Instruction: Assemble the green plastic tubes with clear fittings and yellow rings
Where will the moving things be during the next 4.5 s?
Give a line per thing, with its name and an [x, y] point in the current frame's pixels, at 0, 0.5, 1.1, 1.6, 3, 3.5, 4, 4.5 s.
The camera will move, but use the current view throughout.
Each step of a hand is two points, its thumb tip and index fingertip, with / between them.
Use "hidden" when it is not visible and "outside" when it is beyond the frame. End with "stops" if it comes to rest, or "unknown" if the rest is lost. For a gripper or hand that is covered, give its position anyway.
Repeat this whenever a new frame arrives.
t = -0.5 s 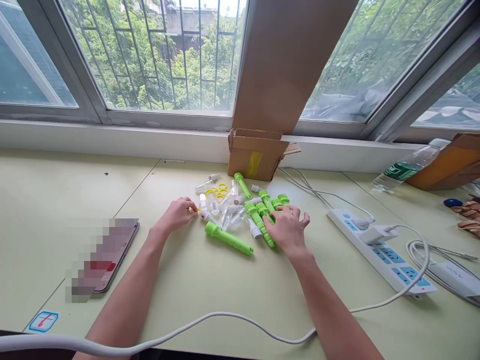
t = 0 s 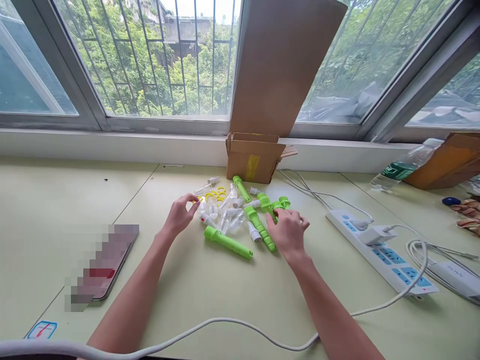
green plastic tube: [272, 213] [262, 211] [252, 217] [252, 216] [243, 221] [244, 220] [248, 230] [248, 228]
yellow ring: [199, 200] [217, 197] [226, 197] [192, 189] [224, 203] [227, 207] [238, 216] [239, 216]
left hand: [200, 203]/[200, 203] [223, 201]/[218, 197] [226, 200]/[222, 198] [192, 189]/[188, 189] [224, 204]/[222, 202] [234, 214]/[234, 204] [241, 223]/[247, 214] [242, 223]/[239, 220]
right hand: [269, 214]/[271, 215] [261, 214]/[260, 204] [252, 220]/[248, 210] [252, 220]/[248, 210] [245, 225]/[240, 215] [246, 224]/[241, 213] [241, 230]/[245, 206] [242, 230]/[241, 209]

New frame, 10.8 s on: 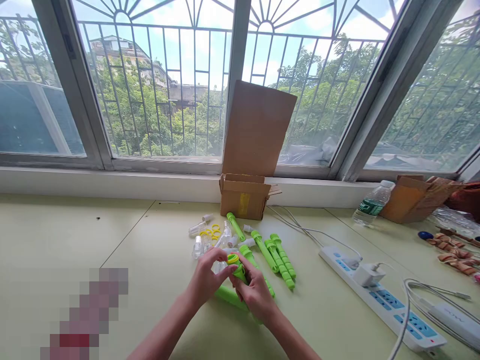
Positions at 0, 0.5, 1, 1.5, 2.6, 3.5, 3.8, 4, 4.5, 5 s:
right hand: [230, 274]/[229, 254] [230, 275]/[229, 253] [232, 277]/[231, 249] [232, 273]/[232, 250] [231, 275]/[231, 253] [230, 276]/[231, 254] [229, 278]/[231, 251] [231, 272]/[231, 257] [228, 275]/[228, 274] [230, 274]/[234, 284]

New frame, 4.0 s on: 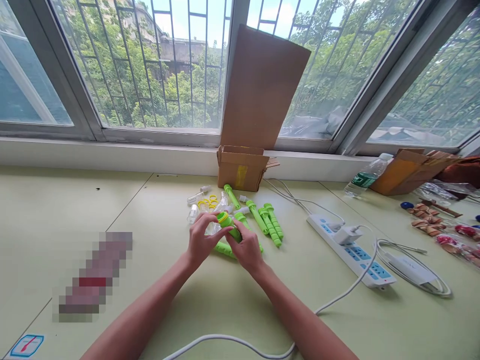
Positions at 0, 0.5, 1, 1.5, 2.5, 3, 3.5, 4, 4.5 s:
right hand: [226, 233]/[227, 221] [223, 234]/[223, 234] [225, 233]/[228, 242] [225, 232]/[224, 227] [224, 233]/[223, 238] [225, 231]/[223, 226] [224, 233]/[226, 238] stops

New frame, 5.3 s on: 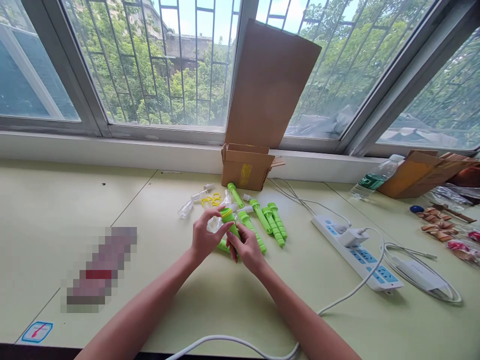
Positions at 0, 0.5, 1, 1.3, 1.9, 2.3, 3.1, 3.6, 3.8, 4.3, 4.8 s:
right hand: [228, 233]/[228, 236] [229, 231]/[232, 240] [230, 232]/[229, 237] [230, 231]/[230, 238] [227, 232]/[225, 229] [228, 231]/[228, 236] [229, 230]/[229, 225] [230, 229]/[229, 237] [231, 228]/[231, 237] [227, 230]/[226, 232] [229, 230]/[234, 241]

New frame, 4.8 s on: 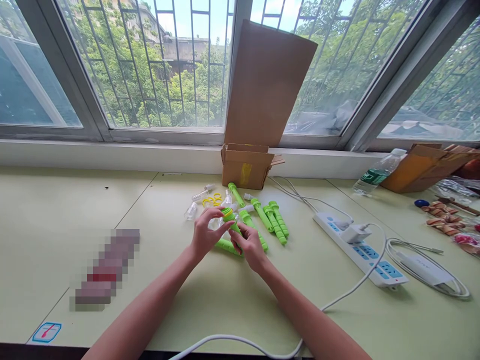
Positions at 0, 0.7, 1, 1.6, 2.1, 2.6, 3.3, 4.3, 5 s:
right hand: [230, 229]/[236, 240] [231, 230]/[228, 236] [229, 230]/[230, 231] [232, 229]/[230, 236] [232, 229]/[232, 237] [230, 230]/[228, 228] [230, 232]/[232, 238] stops

